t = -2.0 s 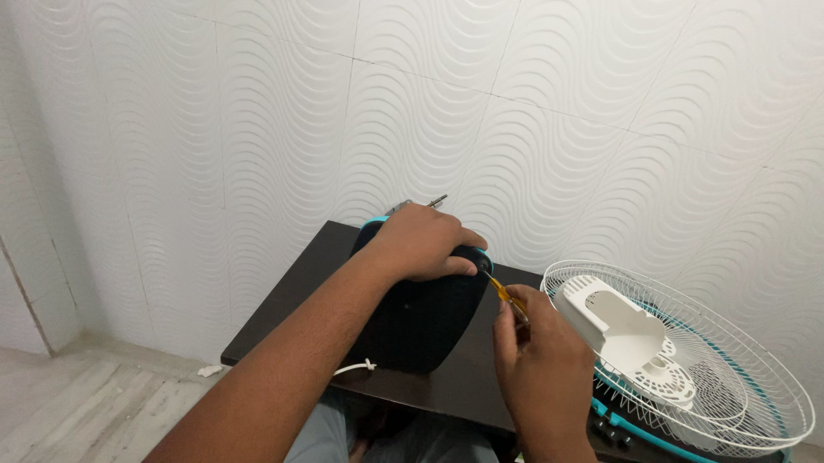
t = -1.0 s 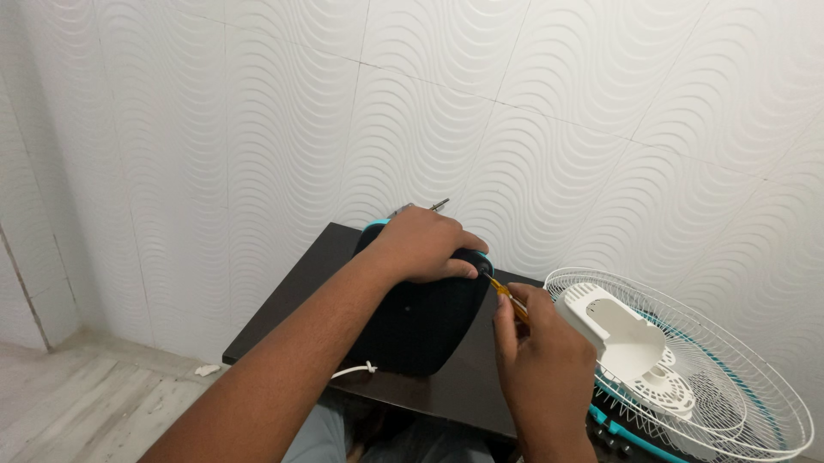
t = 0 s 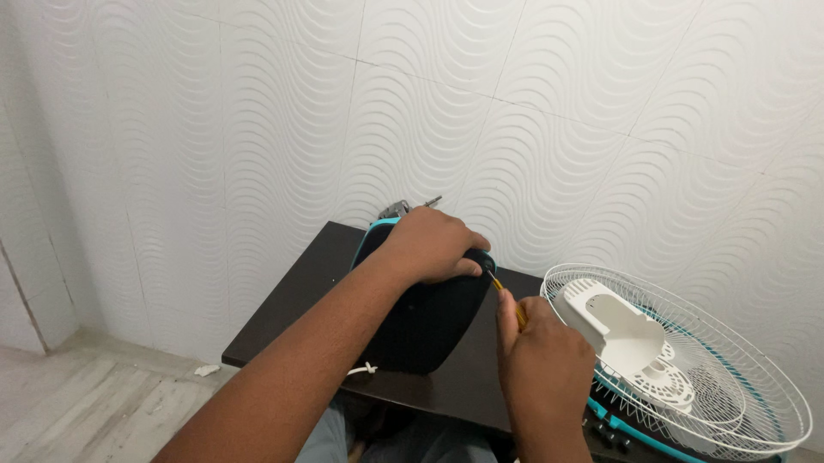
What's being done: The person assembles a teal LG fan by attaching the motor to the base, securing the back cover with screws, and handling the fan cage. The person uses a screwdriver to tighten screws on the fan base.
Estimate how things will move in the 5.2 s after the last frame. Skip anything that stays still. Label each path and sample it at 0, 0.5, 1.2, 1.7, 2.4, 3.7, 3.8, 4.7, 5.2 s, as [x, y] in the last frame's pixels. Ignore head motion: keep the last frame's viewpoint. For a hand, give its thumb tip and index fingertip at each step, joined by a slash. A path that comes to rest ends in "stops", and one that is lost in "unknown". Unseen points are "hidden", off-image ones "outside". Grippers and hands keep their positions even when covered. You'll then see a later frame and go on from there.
yellow-handled screwdriver: [510, 301] [502, 294] [513, 290] [514, 288] [504, 286] [500, 287] [504, 289] [503, 283] [513, 293]
right hand: [500, 300]/[517, 324] [493, 298]/[510, 298] [506, 297]/[520, 294] [512, 291]/[528, 294] [503, 291]/[520, 298] [496, 303]/[514, 305] [500, 300]/[516, 307] [501, 294]/[517, 298] [503, 288]/[519, 281]

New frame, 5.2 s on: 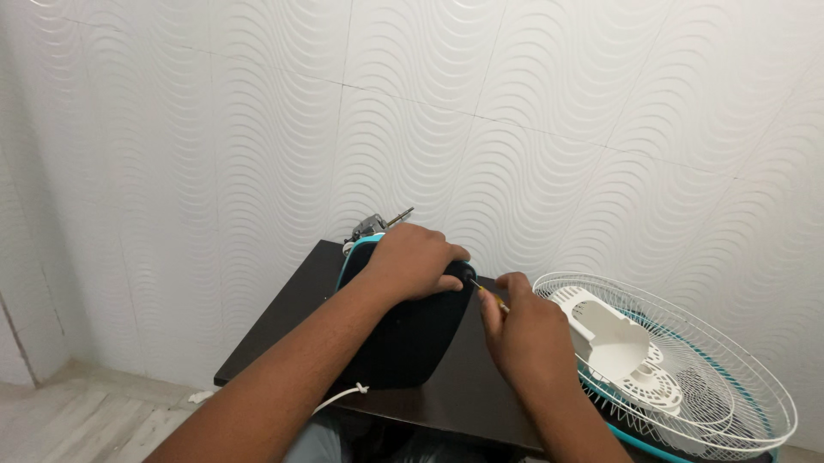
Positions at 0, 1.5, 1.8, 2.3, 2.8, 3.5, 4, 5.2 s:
yellow-handled screwdriver: [496, 301] [493, 293] [479, 288] [484, 290] [481, 286] [485, 345] [443, 351] [492, 352]
left hand: [459, 290]/[463, 256] [456, 290]/[460, 256] [457, 290]/[462, 256] [456, 290]/[457, 258] [456, 286]/[458, 256] [445, 282]/[442, 245] [453, 287]/[420, 248] [393, 298]/[382, 261]
right hand: [485, 297]/[501, 289] [485, 286]/[489, 287] [479, 299]/[491, 293] [476, 292]/[487, 290] [478, 287]/[480, 294] [483, 343]/[484, 354] [419, 340]/[420, 339] [470, 333]/[479, 338]

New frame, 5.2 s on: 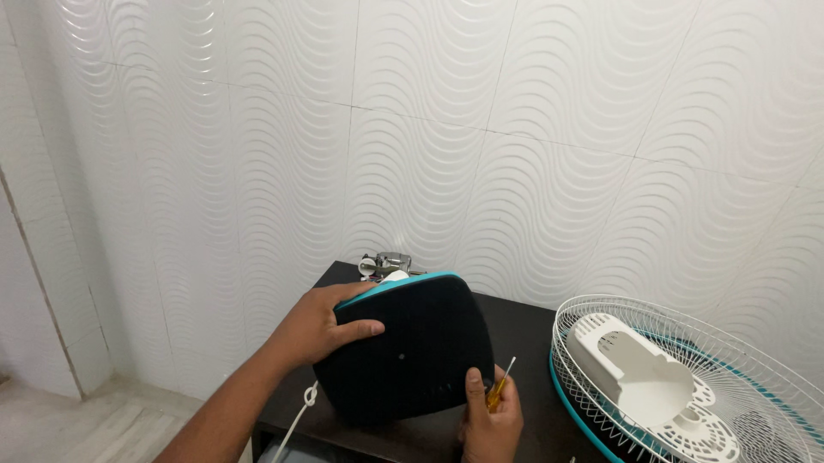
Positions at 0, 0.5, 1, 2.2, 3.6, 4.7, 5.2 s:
black and teal fan base with motor: [403, 347] [393, 361] [398, 364] [397, 364] [405, 364] [401, 365] [385, 372]
yellow-handled screwdriver: [497, 388] [496, 405] [493, 397] [508, 385] hidden hidden [360, 451]
left hand: [382, 331]/[376, 289] [387, 333]/[388, 297] [423, 346]/[439, 294] [463, 364]/[475, 317] [456, 368]/[489, 323] [458, 371]/[487, 325] [452, 369]/[472, 322]
right hand: [473, 367]/[485, 371] [470, 379]/[478, 389] [471, 376]/[476, 378] [469, 365]/[490, 363] outside/[349, 451] [327, 411]/[324, 401] [370, 440]/[365, 426]

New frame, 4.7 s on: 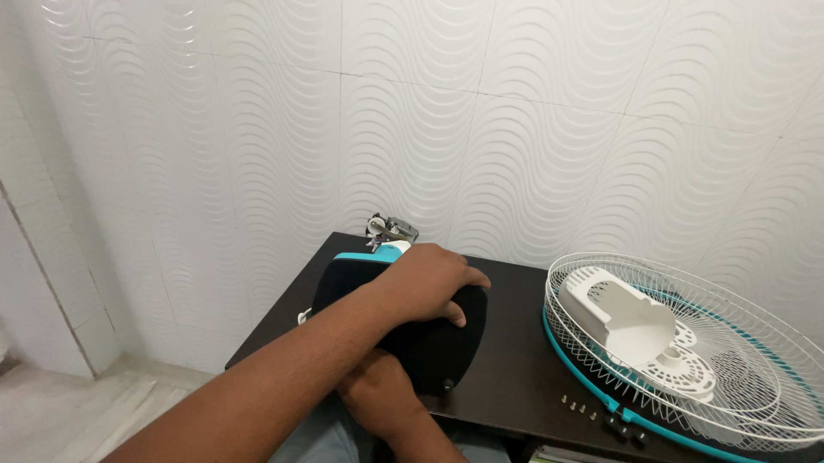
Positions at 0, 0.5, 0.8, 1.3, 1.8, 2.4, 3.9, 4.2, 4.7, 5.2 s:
black and teal fan base with motor: [402, 324] [387, 330] [384, 326] [383, 325] [383, 324] [385, 316] [396, 315] [393, 319] [394, 319] [388, 314]
yellow-handled screwdriver: hidden [365, 403] outside outside [647, 458] [664, 450] [661, 447] [656, 439] stops
left hand: [457, 327]/[484, 284] [451, 325]/[469, 281] [451, 326]/[473, 279] [452, 326]/[475, 281] [446, 325]/[479, 273] [446, 306]/[449, 247] [448, 304]/[449, 266] [443, 298]/[443, 268] [440, 295]/[474, 265] [435, 294]/[464, 275]
right hand: [332, 369]/[328, 361] [374, 393]/[369, 380] [595, 434]/[606, 421] [633, 454]/[651, 438] [632, 454]/[641, 442] [666, 430]/[668, 427] [647, 453]/[656, 449] [644, 443]/[654, 439] stops

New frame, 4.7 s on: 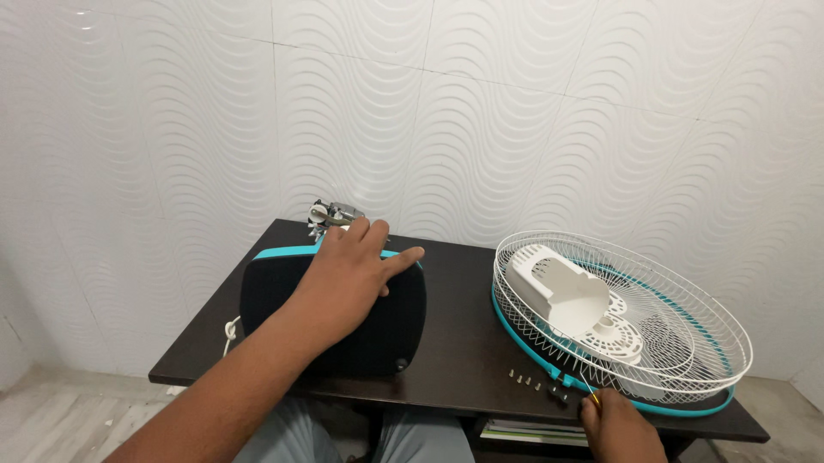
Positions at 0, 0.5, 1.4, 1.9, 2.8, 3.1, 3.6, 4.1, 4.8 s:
black and teal fan base with motor: [335, 309] [329, 304] [313, 307] stops
yellow-handled screwdriver: [594, 399] [599, 398] [432, 359] [435, 363] [442, 374] [442, 374] [442, 373] [445, 366] [446, 367]
left hand: [383, 281]/[415, 249] [378, 281]/[406, 259] [398, 365]/[412, 350] [405, 375]/[411, 365] [399, 373]/[406, 362] [401, 374]/[405, 362] [401, 374]/[404, 363] [402, 374]/[404, 365] [404, 375]/[403, 370]
right hand: [584, 403]/[598, 403] [587, 402]/[597, 400] [419, 363]/[414, 372] [418, 367]/[410, 376] [409, 376]/[411, 366] [409, 378]/[411, 365] [412, 375]/[412, 364] [414, 371]/[416, 362] [412, 372]/[416, 369]

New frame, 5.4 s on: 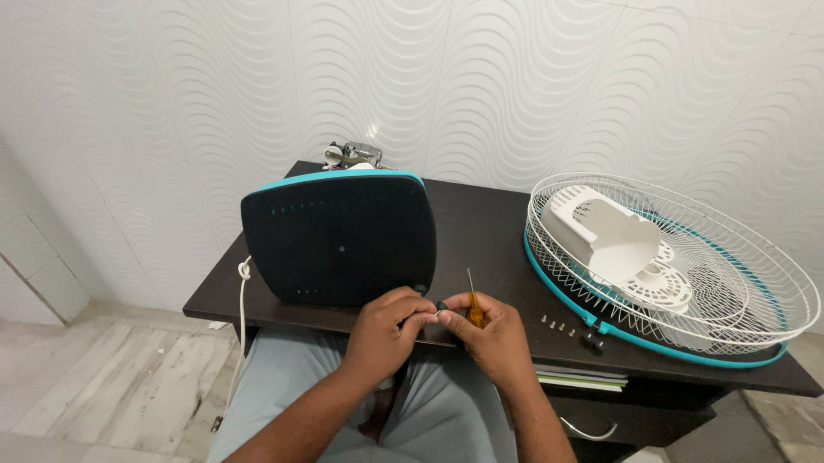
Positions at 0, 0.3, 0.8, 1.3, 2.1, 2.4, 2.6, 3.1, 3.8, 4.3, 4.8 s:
black and teal fan base with motor: [340, 239] [340, 239] [340, 239] [340, 239] [340, 239] [340, 239] [340, 239] [340, 239] [340, 239] [340, 239] [372, 247]
left hand: [434, 316]/[432, 314] [434, 317]/[432, 315] [434, 318]/[434, 317] [434, 318]/[431, 319] [435, 317]/[432, 320] [436, 319]/[430, 319] [436, 316]/[439, 299] [437, 316]/[436, 312] [442, 324]/[444, 317] [430, 238]/[426, 201] [417, 257]/[455, 197]
right hand: [440, 313]/[443, 311] [441, 316]/[444, 315] [441, 316]/[443, 315] [442, 317]/[443, 315] [443, 316]/[443, 317] [445, 318]/[444, 317] [446, 317]/[445, 313] [448, 320]/[443, 307] [454, 316]/[454, 316] stops

